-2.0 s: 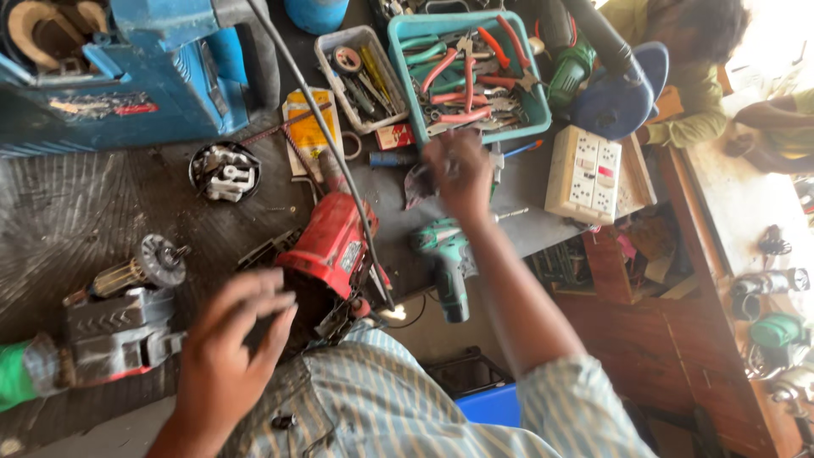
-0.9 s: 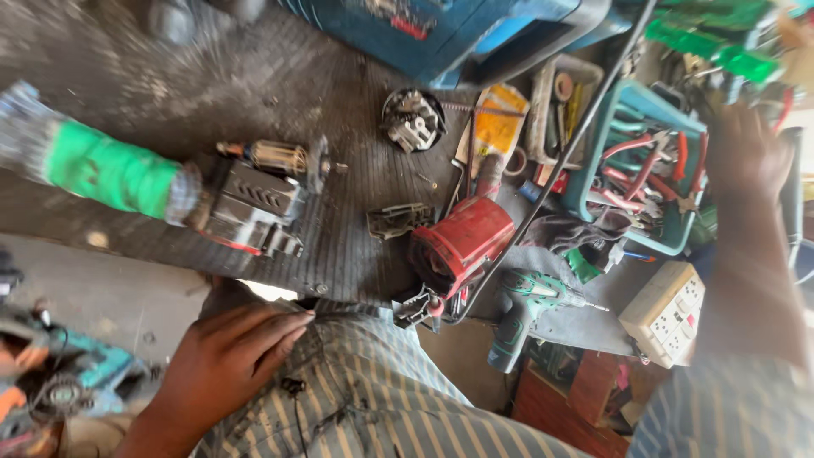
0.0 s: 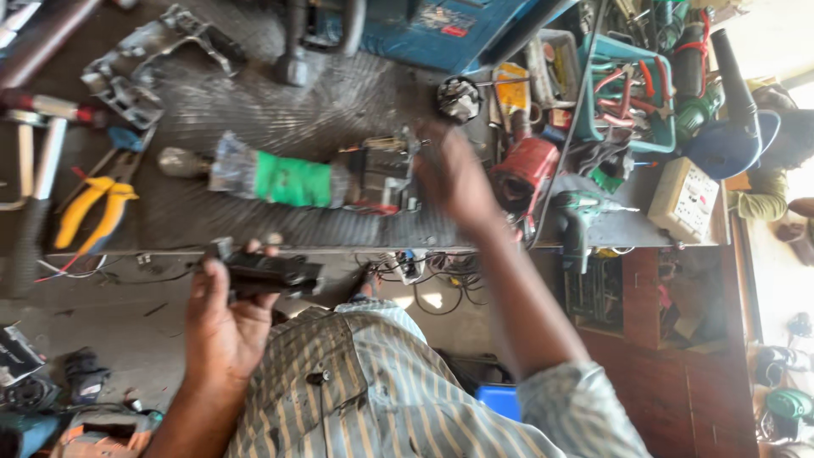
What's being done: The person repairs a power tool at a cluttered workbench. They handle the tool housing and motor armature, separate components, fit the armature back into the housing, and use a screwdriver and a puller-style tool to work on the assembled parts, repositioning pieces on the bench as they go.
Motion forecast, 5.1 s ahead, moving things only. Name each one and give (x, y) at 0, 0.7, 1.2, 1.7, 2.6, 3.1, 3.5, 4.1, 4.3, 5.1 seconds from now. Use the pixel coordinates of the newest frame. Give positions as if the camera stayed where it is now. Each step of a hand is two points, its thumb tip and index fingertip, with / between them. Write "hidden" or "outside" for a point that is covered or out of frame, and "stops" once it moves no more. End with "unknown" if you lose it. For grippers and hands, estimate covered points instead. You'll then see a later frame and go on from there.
motor armature with fan: (388, 146) (475, 128) (452, 228) (289, 248) (296, 224) (296, 229) (293, 232) (285, 230) stops
metal bearing puller: (265, 272) (270, 201) (366, 100) (142, 26) (378, 87) (368, 93) (364, 100) (373, 90) (378, 95) (380, 116)
tool gear housing wrapped in green tape: (305, 181) (305, 181) (347, 131) stops
left hand: (210, 266)/(224, 248) (276, 196)/(267, 175) (382, 102)/(377, 81) (176, 26)/outside (388, 92)/(369, 76) (368, 92)/(361, 65) (369, 89)/(343, 70) (368, 73)/(368, 79) (371, 87)/(372, 78) (369, 120)/(360, 94)
right hand: (412, 165)/(419, 126) (454, 122)/(458, 40) (438, 167)/(457, 94) (251, 216)/(268, 132) (342, 183)/(350, 129) (342, 187)/(344, 135) (344, 182)/(351, 133) (339, 178)/(350, 128) (346, 182)/(351, 132) (351, 194)/(357, 142)

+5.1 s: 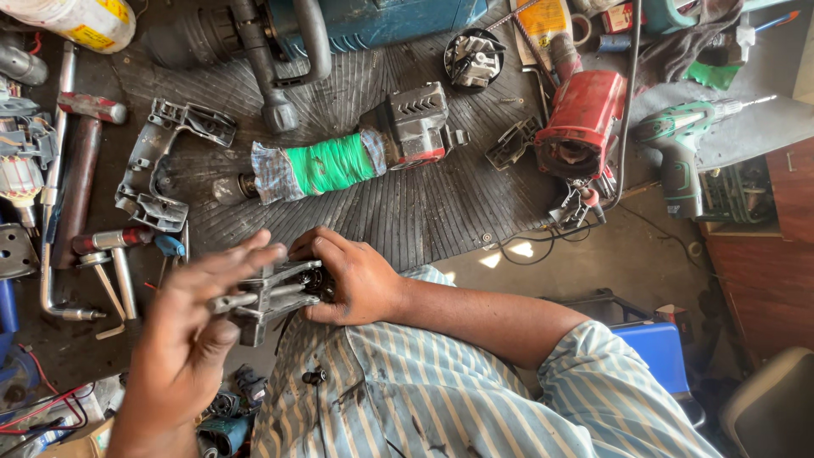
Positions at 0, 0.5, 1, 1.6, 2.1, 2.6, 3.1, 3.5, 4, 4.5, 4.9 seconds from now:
motor armature with fan: (320, 281) (325, 286) (330, 274) (333, 277) (332, 280) (332, 277) (333, 275) (332, 276) (340, 275) (305, 316) outside
metal bearing puller: (265, 296) (272, 300) (283, 282) (276, 288) (283, 291) (286, 281) (281, 279) (283, 278) (288, 277) (247, 344) outside
left hand: (242, 324)/(239, 277) (262, 315)/(253, 294) (267, 292)/(236, 259) (257, 302)/(263, 277) (268, 298)/(265, 272) (269, 279)/(243, 259) (269, 278)/(213, 265) (261, 282)/(226, 258) (253, 287)/(239, 262) (123, 408)/(134, 351) outside
right hand: (310, 313)/(301, 256) (312, 316)/(305, 259) (317, 308)/(312, 250) (319, 309)/(312, 252) (320, 310)/(313, 253) (322, 309)/(314, 251) (321, 308)/(314, 249) (321, 309)/(314, 250) (320, 308)/(310, 253) (288, 350)/(281, 295) outside/(129, 457)

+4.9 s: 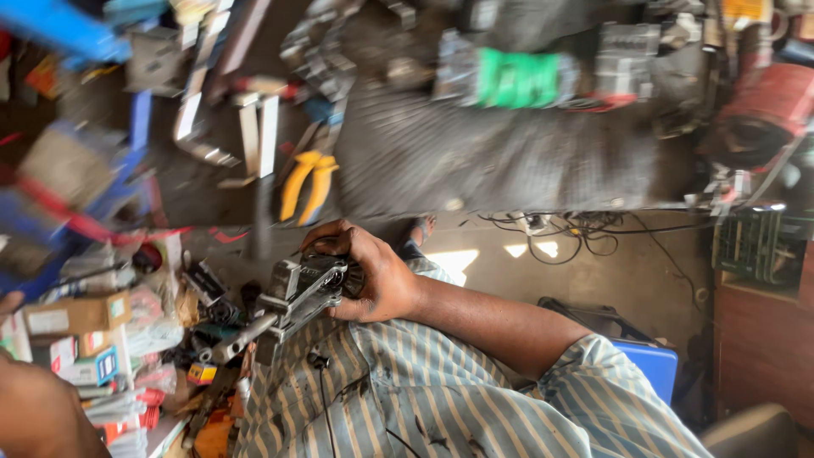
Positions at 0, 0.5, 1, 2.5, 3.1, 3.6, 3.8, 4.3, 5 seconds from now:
motor armature with fan: (347, 277) (51, 373) (12, 334) outside outside outside outside outside outside
metal bearing puller: (285, 312) outside outside outside outside outside outside outside outside
left hand: outside/(19, 293) outside outside outside outside outside outside outside outside
right hand: (323, 310)/(323, 249) (14, 402)/(21, 352) outside outside outside outside outside outside outside

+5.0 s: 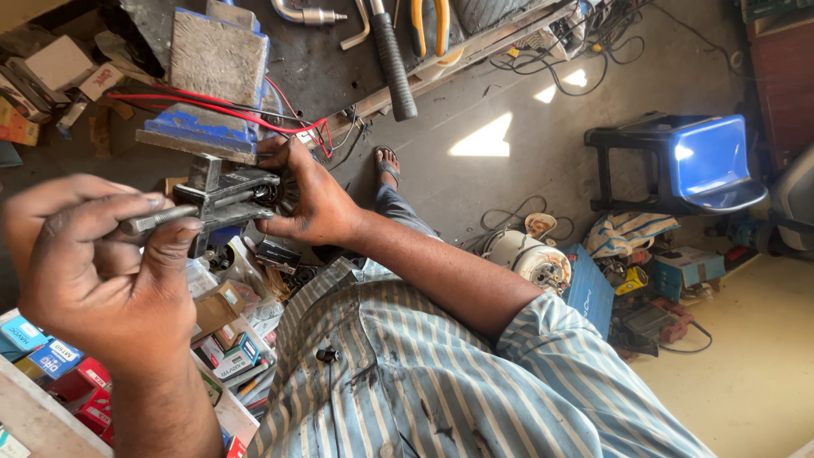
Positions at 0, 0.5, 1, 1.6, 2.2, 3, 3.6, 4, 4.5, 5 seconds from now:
motor armature with fan: (282, 191) (279, 188) (273, 186) (273, 184) (263, 186) (263, 184) (281, 181) (284, 180) (288, 186) (273, 175)
metal bearing puller: (207, 201) (200, 193) (182, 184) (174, 175) (168, 177) (172, 184) (198, 184) (207, 188) (223, 194) (218, 199)
steel vise handle: hidden hidden hidden (92, 237) (76, 234) (55, 231) (255, 270) (281, 250) (267, 230) (113, 172)
left hand: (192, 222)/(151, 215) (135, 229)/(108, 175) (88, 211)/(147, 190) (128, 225)/(148, 239) (214, 285)/(216, 261) outside/(45, 249) (310, 285)/(276, 286) (344, 231)/(330, 204) (342, 201)/(330, 220) (103, 101)/(115, 136)
right hand: (262, 223)/(260, 149) (259, 220)/(259, 156) (251, 216)/(253, 153) (254, 212)/(255, 151) (245, 213)/(251, 154) (246, 211)/(253, 154) (263, 210)/(263, 148) (264, 206)/(265, 145) (272, 214)/(273, 144) (258, 196)/(258, 147)

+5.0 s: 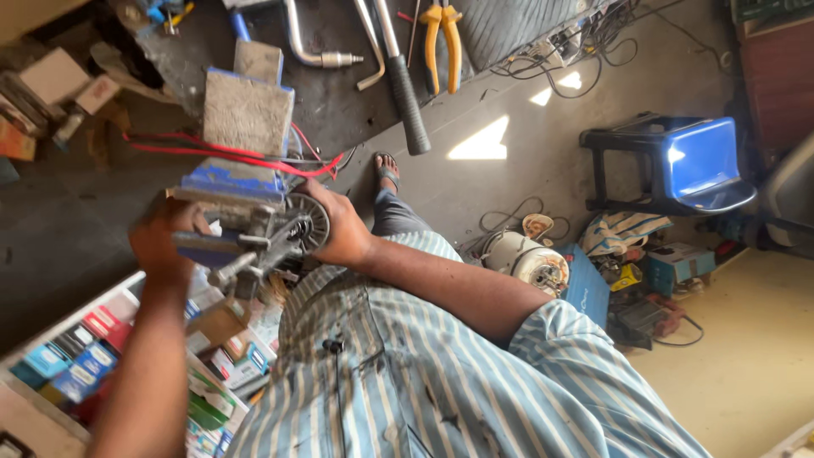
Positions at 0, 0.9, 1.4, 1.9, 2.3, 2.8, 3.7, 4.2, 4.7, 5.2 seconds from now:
motor armature with fan: (304, 223) (312, 219) (309, 219) (312, 220) (330, 198) stops
metal bearing puller: (258, 251) (269, 248) (268, 249) (266, 248) (339, 183) stops
blue-handled screwdriver: hidden hidden hidden hidden outside outside outside (385, 208) (374, 229) (360, 227)
steel vise handle: (163, 229) (126, 316) (294, 321) (335, 310) (290, 322) hidden hidden hidden hidden hidden
left hand: (153, 166)/(164, 197) (85, 325)/(128, 348) (314, 323)/(311, 329) (373, 306)/(351, 319) (361, 325)/(352, 318) (289, 294)/(269, 291) (430, 219)/(427, 217) (419, 235)/(431, 235) (402, 247)/(425, 245) (453, 232)/(414, 242)
right hand: (292, 243)/(291, 200) (297, 238)/(296, 208) (298, 237)/(292, 204) (298, 234)/(299, 190) (324, 257)/(317, 203) (503, 79)/(500, 61) outside (440, 166)/(440, 171) (406, 176)/(400, 157) (407, 193)/(369, 137)

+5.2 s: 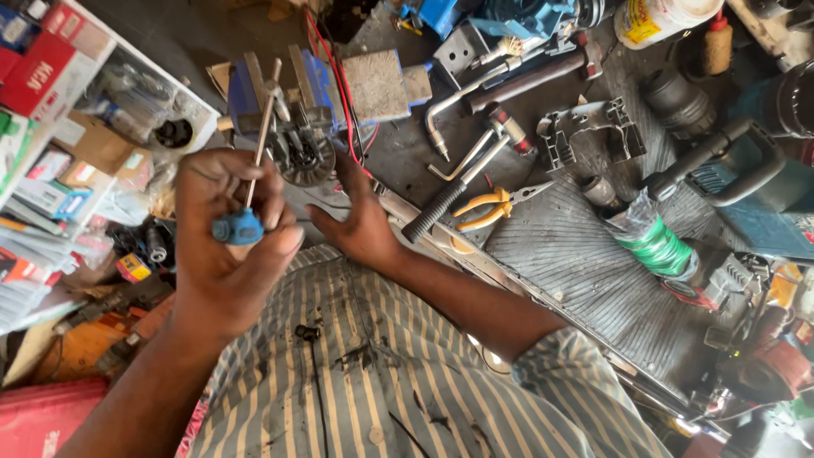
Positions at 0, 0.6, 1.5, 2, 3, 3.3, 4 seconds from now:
motor armature with fan: (304, 155) (301, 153) (295, 150) (293, 153) (290, 158) (287, 160) (230, 213)
metal bearing puller: (286, 117) (286, 117) (266, 113) (266, 115) (266, 122) (261, 120) (195, 202)
blue-handled screwdriver: (251, 184) (220, 178) (276, 72) (277, 67) (277, 55) (297, 89) (76, 133)
left hand: (287, 207)/(255, 176) (231, 175)/(211, 157) (325, 56)/(309, 42) (383, 146)/(374, 147) (347, 68)/(353, 70) (369, 87)/(374, 89) outside/(6, 28)
right hand: (310, 210)/(342, 149) (269, 170)/(275, 149) (265, 160)/(275, 127) (266, 172)/(279, 133) (260, 160)/(264, 138) (256, 158)/(268, 133) (210, 240)/(219, 200)

